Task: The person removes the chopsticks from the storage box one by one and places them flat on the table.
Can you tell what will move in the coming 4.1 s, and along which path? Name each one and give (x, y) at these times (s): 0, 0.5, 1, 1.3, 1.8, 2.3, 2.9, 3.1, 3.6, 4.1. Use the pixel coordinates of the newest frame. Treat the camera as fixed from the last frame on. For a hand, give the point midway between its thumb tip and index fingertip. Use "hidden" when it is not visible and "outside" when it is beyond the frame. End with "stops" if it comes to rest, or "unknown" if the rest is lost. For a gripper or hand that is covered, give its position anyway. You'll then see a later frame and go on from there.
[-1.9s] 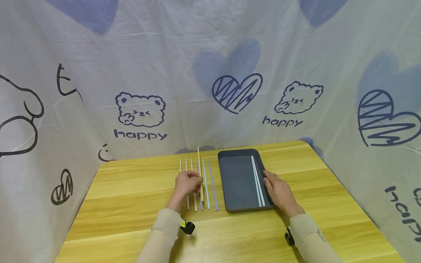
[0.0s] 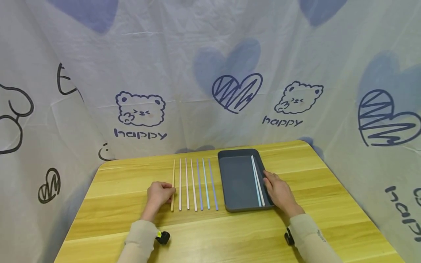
left hand: (175, 185) (175, 186) (174, 183) (182, 175) (208, 170) (235, 170) (249, 174) (250, 175) (253, 181) (254, 184)

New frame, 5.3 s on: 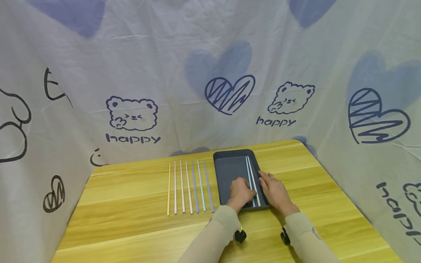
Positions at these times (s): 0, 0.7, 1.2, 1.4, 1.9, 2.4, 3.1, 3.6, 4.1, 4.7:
light blue chopstick: (250, 181) (248, 182) (247, 180) (242, 177) (231, 170) (215, 169) (181, 174) (167, 179) (160, 186) (160, 190)
left hand: (249, 189) (249, 189) (246, 185) (242, 180) (230, 174) (215, 173) (182, 177) (168, 182) (161, 189) (161, 191)

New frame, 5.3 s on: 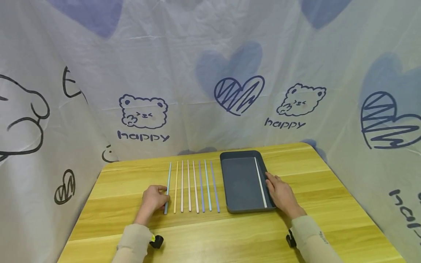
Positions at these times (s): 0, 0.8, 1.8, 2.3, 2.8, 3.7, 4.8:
left hand: (168, 190) (181, 177) (223, 167) (240, 171) (253, 179) (259, 185) (257, 188)

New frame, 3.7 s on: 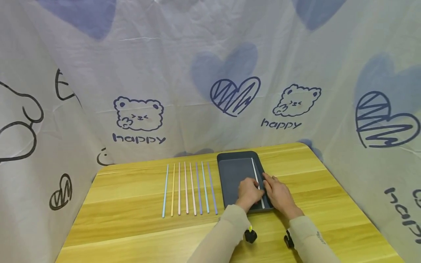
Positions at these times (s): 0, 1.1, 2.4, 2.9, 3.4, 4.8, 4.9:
white chopstick: (258, 183) (254, 183) (236, 171) (220, 170) (201, 172) (159, 189) (159, 190)
left hand: (257, 185) (254, 188) (235, 175) (218, 173) (200, 175) (160, 191) (160, 191)

